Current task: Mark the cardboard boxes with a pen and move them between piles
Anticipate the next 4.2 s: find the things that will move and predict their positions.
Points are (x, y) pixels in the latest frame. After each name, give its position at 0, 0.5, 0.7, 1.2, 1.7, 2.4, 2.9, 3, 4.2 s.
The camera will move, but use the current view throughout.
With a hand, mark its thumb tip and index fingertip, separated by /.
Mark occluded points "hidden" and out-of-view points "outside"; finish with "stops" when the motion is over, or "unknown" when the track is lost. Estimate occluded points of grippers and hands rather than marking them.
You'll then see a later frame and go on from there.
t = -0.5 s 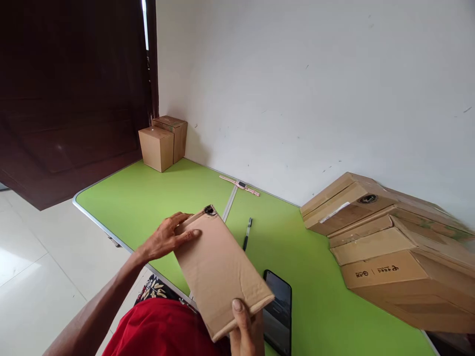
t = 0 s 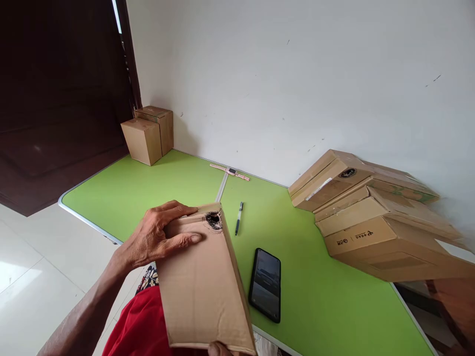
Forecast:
taped cardboard box with a corner hole: (204, 287) (206, 305) (213, 304) (209, 297) (209, 298) (204, 299) (205, 288) (206, 287) (208, 304)
black and clear pen: (239, 218) (239, 218) (239, 218) (239, 218) (239, 218) (239, 218) (240, 213) (238, 212) (297, 255)
left hand: (202, 233)/(202, 215) (213, 263)/(214, 242) (221, 265)/(221, 246) (221, 244)/(209, 249) (223, 245)/(211, 252) (219, 236)/(201, 243) (214, 239)/(205, 245) (217, 240)/(207, 246) (230, 267)/(213, 246)

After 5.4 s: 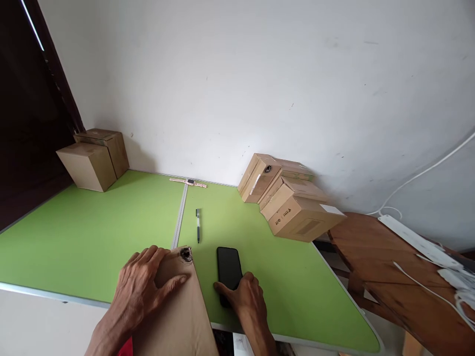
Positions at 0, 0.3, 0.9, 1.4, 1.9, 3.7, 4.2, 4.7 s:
black smartphone: (229, 274) (233, 282) (183, 292) (193, 289) (205, 288) (226, 250) stops
taped cardboard box with a corner hole: (177, 314) (173, 309) (143, 342) (143, 332) (155, 322) hidden (48, 243) (58, 223)
left hand: (181, 271)/(170, 262) (181, 269)/(169, 263) (163, 269)/(173, 270) (166, 272)/(163, 275) (175, 267)/(170, 267) unknown
right hand: (222, 284)/(236, 279) (231, 280)/(232, 275) (205, 262)/(161, 277) (212, 270)/(176, 267) (234, 264)/(198, 268) unknown

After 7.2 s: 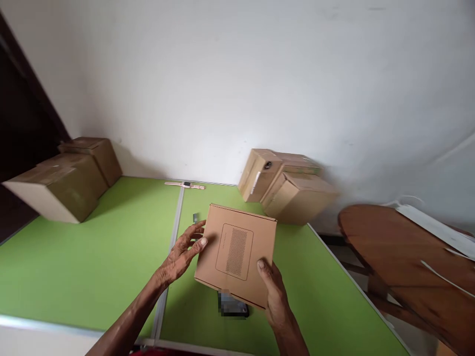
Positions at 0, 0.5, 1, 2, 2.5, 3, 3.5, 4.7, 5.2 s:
black smartphone: (233, 305) (233, 305) (233, 305) (233, 305) (233, 305) (233, 305) (233, 305) (230, 285) (174, 328)
flat printed cardboard box with a white label: (236, 253) (176, 257) (168, 278) (175, 293) (186, 244) (177, 311) outside (162, 353) outside
left hand: (205, 238)/(206, 223) (139, 251)/(141, 221) (126, 232)/(145, 225) (124, 257)/(150, 241) (133, 293)/(144, 245) (128, 289)/(139, 250) (146, 287)/(149, 265) (151, 324)/(147, 264) (166, 327)/(161, 265)

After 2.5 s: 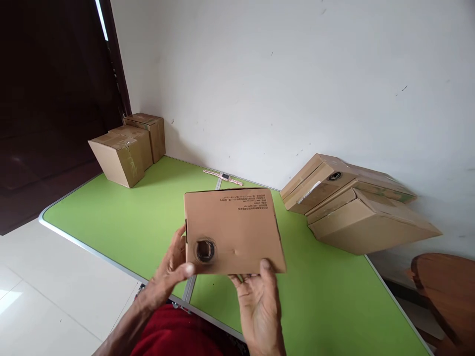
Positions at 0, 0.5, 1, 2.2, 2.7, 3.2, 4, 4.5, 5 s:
black smartphone: (260, 285) (260, 285) (260, 285) (268, 283) (233, 298) (219, 298) (272, 277) (266, 277) (272, 288)
flat printed cardboard box with a white label: (232, 231) (218, 286) (179, 310) (199, 314) (192, 315) (199, 329) (207, 310) (207, 307) (174, 262)
left hand: (190, 258)/(191, 220) (185, 253)/(188, 223) (194, 256)/(191, 239) (192, 288)/(188, 237) (207, 296)/(201, 242) (206, 298)/(199, 245) (190, 276)/(182, 239) (188, 276)/(192, 252) unknown
right hand: (262, 258)/(254, 245) (255, 262)/(272, 237) (199, 266)/(202, 257) (264, 280)/(261, 276) (254, 282)/(216, 280) (236, 282)/(203, 283) (277, 268)/(272, 273) (275, 283)/(276, 284) (200, 254)/(203, 230)

